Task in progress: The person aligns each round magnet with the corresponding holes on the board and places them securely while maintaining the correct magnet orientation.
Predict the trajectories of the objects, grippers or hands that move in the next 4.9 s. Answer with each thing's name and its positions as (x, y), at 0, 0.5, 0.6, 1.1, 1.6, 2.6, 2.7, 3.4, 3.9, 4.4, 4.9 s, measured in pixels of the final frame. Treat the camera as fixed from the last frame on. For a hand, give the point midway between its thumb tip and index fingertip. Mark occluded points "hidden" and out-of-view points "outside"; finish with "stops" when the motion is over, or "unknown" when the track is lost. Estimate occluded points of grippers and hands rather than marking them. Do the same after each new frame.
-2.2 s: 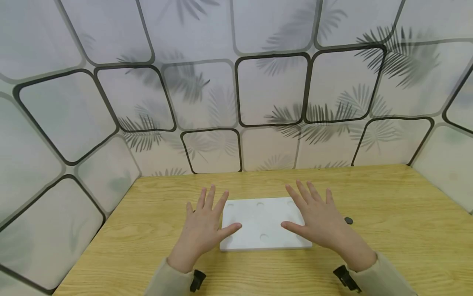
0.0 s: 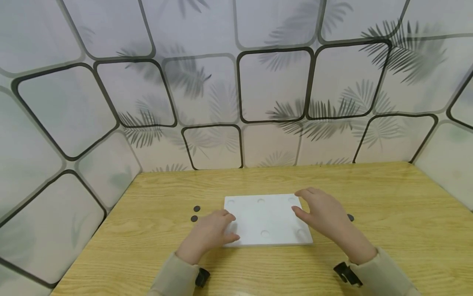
left hand: (237, 229) (235, 238) stops
right hand: (294, 202) (294, 203) (294, 203) (294, 203) (302, 198) (321, 203) (321, 204) (320, 214) (323, 220) (328, 226) (333, 232)

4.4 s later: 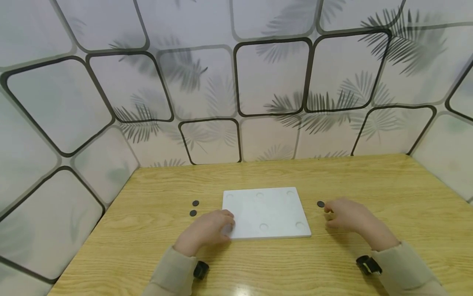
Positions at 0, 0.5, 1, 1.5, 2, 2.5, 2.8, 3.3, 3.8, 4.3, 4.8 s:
round black magnet: (332, 223) (331, 221) (332, 222) (333, 223) (333, 228) (334, 231) (334, 232) (333, 230) (331, 228) (327, 225) (318, 222)
right hand: (326, 219) (331, 225) (332, 227) (332, 226) (336, 230) (338, 231) (338, 233) (336, 234) (333, 231) (327, 229) (318, 224)

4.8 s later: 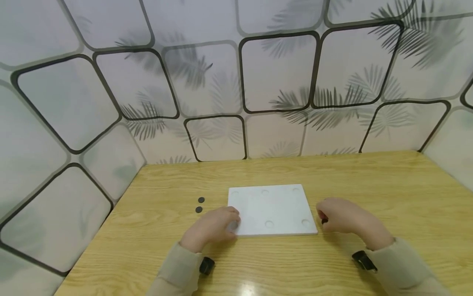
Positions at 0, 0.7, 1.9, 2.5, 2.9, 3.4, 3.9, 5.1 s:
round black magnet: (324, 220) (312, 215) (307, 221) stops
right hand: (324, 222) (312, 216) (307, 223) stops

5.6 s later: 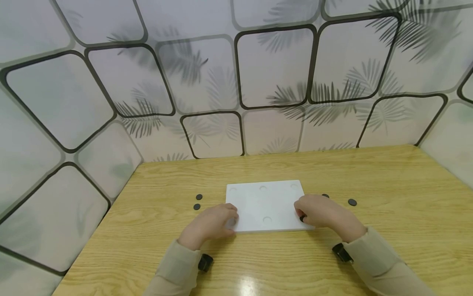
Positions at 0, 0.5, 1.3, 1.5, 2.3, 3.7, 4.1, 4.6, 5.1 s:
right hand: (303, 218) (303, 218) (293, 209) (289, 204) (286, 196) (313, 189) (317, 188) (326, 190) (334, 193)

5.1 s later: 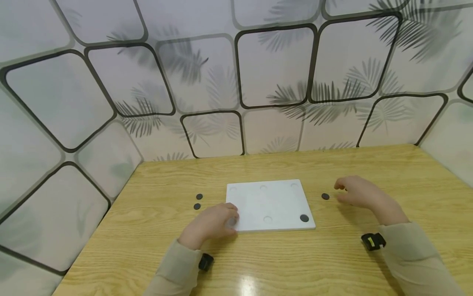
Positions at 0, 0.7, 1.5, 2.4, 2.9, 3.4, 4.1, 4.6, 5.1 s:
round black magnet: hidden hidden hidden hidden hidden (346, 199) (334, 196) (313, 189) (301, 184)
right hand: (334, 192) (342, 200) (351, 206) (348, 208) (347, 205) (345, 200) (332, 198) (313, 191) (300, 186)

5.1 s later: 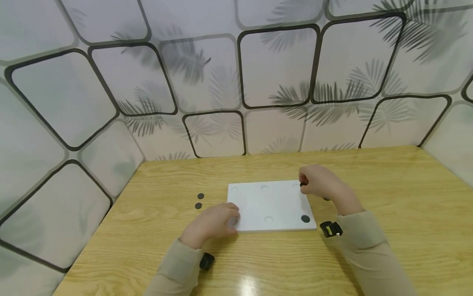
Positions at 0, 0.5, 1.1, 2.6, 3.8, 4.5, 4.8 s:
round black magnet: (303, 184) (301, 176) (298, 168) (296, 183) (295, 190) stops
right hand: (302, 186) (300, 179) (295, 171) (296, 185) stops

